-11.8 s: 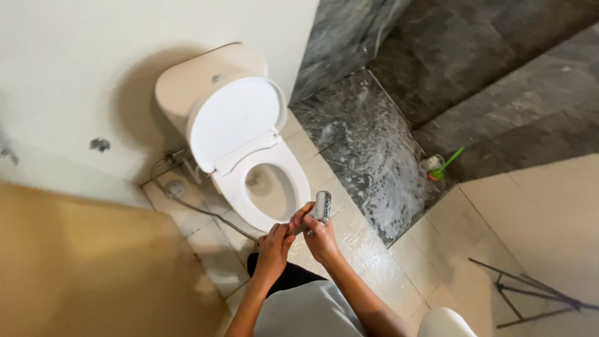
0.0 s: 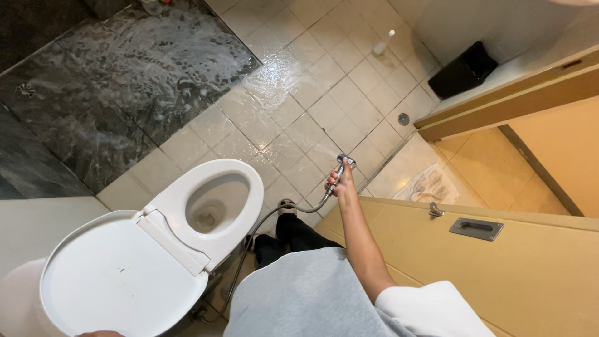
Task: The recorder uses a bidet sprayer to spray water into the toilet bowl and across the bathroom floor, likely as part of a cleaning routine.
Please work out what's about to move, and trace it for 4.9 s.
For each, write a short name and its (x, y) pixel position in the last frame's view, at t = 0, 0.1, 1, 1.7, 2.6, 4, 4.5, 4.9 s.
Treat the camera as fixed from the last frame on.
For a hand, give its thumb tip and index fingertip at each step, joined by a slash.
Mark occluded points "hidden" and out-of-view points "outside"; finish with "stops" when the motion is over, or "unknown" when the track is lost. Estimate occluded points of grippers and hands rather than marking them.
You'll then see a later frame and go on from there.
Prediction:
chrome bidet sprayer with hose: (340, 169) (337, 166) (331, 150) (365, 150) (345, 170) (340, 176) (325, 167) (322, 149)
right hand: (347, 156)/(338, 170) (343, 152)/(335, 167) (329, 139)/(327, 147) (370, 135)/(371, 141) (351, 154)/(346, 165) (342, 161)/(340, 173) (323, 154)/(325, 165) (317, 135)/(320, 145)

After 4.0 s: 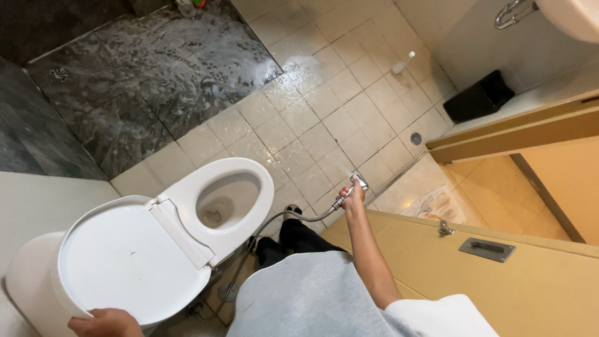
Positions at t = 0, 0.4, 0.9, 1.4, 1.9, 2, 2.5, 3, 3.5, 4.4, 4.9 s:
chrome bidet sprayer with hose: (351, 189) (338, 178) (337, 160) (337, 151) (318, 138) (315, 134) (292, 133) (271, 136) (283, 143) (319, 152) (378, 167)
left hand: (87, 312)/(83, 318) (86, 310)/(86, 316) (95, 308)/(91, 312) (90, 307)/(85, 308) (89, 299)/(84, 303) (90, 298)/(83, 302) (92, 296)/(84, 300) (99, 294)/(89, 298) (101, 294)/(90, 297) (96, 293)/(86, 297) (131, 283)/(103, 287)
right hand: (355, 175)/(351, 186) (337, 165)/(337, 175) (334, 146)/(336, 156) (333, 139)/(334, 146) (311, 124)/(317, 134) (307, 122)/(313, 131) (282, 122)/(291, 131) (259, 127)/(269, 134) (274, 132)/(280, 139) (319, 136)/(319, 150) (390, 158)/(376, 166)

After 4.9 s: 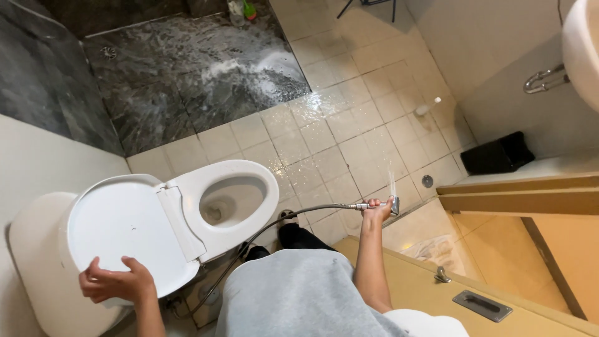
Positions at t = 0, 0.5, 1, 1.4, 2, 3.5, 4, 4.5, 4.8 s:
chrome bidet sprayer with hose: (383, 205) (398, 212) (415, 200) (417, 181) (404, 142) (393, 67) (376, 58) (397, 47) (407, 51)
left hand: (124, 267)/(98, 264) (201, 253)/(196, 246) (212, 248)/(206, 242) (221, 243)/(215, 238) (224, 247)/(218, 244) unknown
right hand: (396, 199)/(381, 204) (412, 206)/(398, 211) (431, 194)/(416, 200) (432, 173)/(417, 179) (416, 131)/(403, 140) (406, 53)/(392, 65) (389, 45)/(375, 56) (410, 39)/(397, 46) (421, 41)/(407, 50)

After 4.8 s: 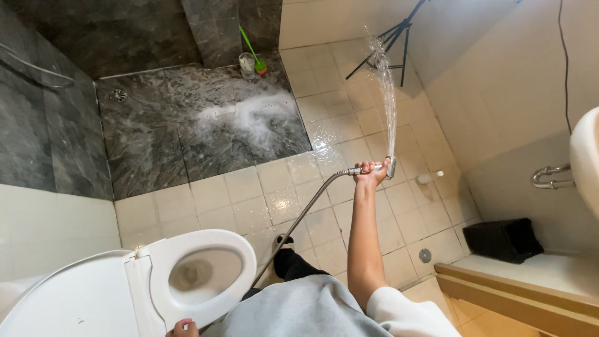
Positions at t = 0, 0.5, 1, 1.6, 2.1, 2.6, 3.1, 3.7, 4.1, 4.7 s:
chrome bidet sprayer with hose: (378, 168) (390, 217) (412, 266) (422, 285) (423, 285) (426, 279) (426, 271) (423, 262) (420, 255) (417, 247)
left hand: (191, 318)/(188, 316) (194, 328)/(191, 327) (192, 303)/(192, 305) (205, 293)/(203, 294) (206, 293)/(206, 293) (207, 295)/(207, 293) (210, 294)/(209, 293) (210, 295)/(210, 293) (210, 300)/(209, 298) (212, 303)/(212, 302)
right hand: (393, 160)/(378, 168) (406, 214)/(389, 217) (431, 271)/(413, 266) (442, 292)/(422, 285) (442, 291)/(425, 285) (444, 282)/(427, 278) (444, 273)/(427, 270) (440, 260)/(422, 260) (438, 253)/(420, 253) (435, 244)/(417, 246)

